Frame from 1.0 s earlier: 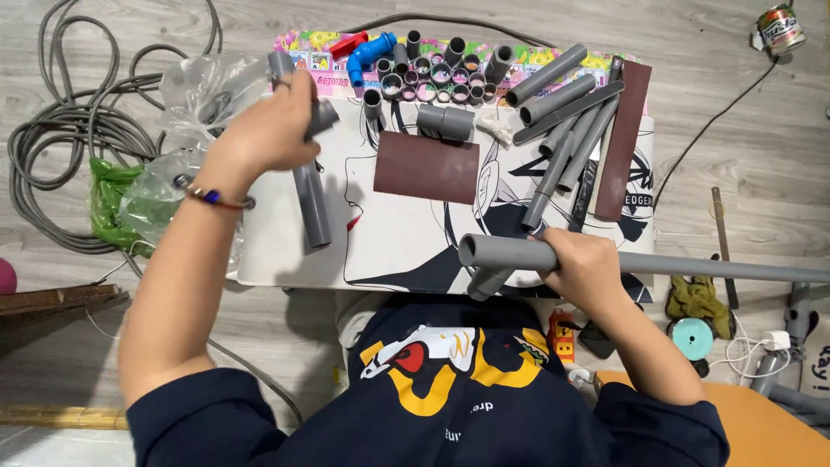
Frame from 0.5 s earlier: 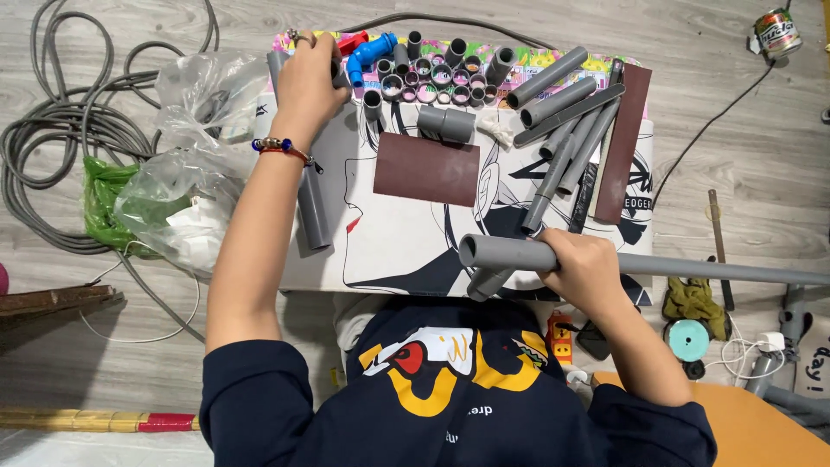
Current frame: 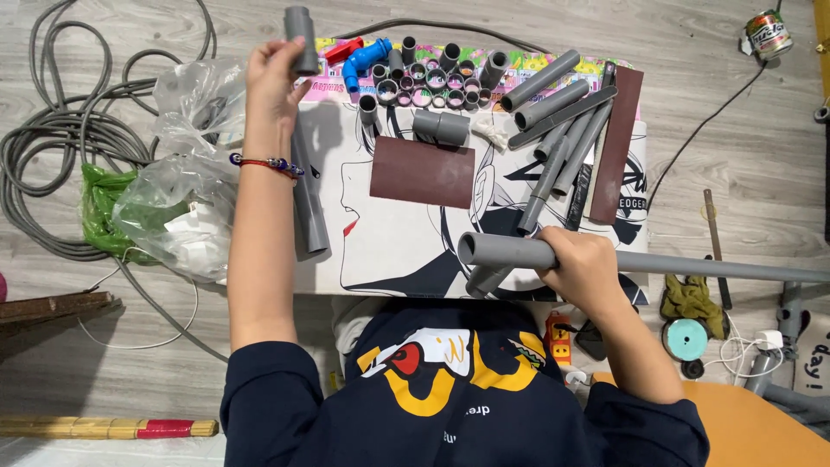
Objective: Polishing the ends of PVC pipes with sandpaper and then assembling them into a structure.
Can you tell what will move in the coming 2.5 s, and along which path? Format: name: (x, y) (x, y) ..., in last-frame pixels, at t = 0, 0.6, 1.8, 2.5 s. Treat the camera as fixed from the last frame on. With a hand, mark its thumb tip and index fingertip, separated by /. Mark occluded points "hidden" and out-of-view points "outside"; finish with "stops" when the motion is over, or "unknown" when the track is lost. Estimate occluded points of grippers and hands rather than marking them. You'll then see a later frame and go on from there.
long gray PVC pipe with branch fitting: (635, 262) (636, 260) (608, 300) (640, 287)
short gray PVC connector: (301, 40) (327, 70) (332, 76) (332, 76)
left hand: (303, 42)/(284, 38) (354, 69)/(334, 36) (468, 308)/(440, 311) (470, 389)/(499, 291)
right hand: (550, 252)/(543, 250) (548, 253)/(545, 251) (487, 297)/(482, 272) (511, 300)/(507, 282)

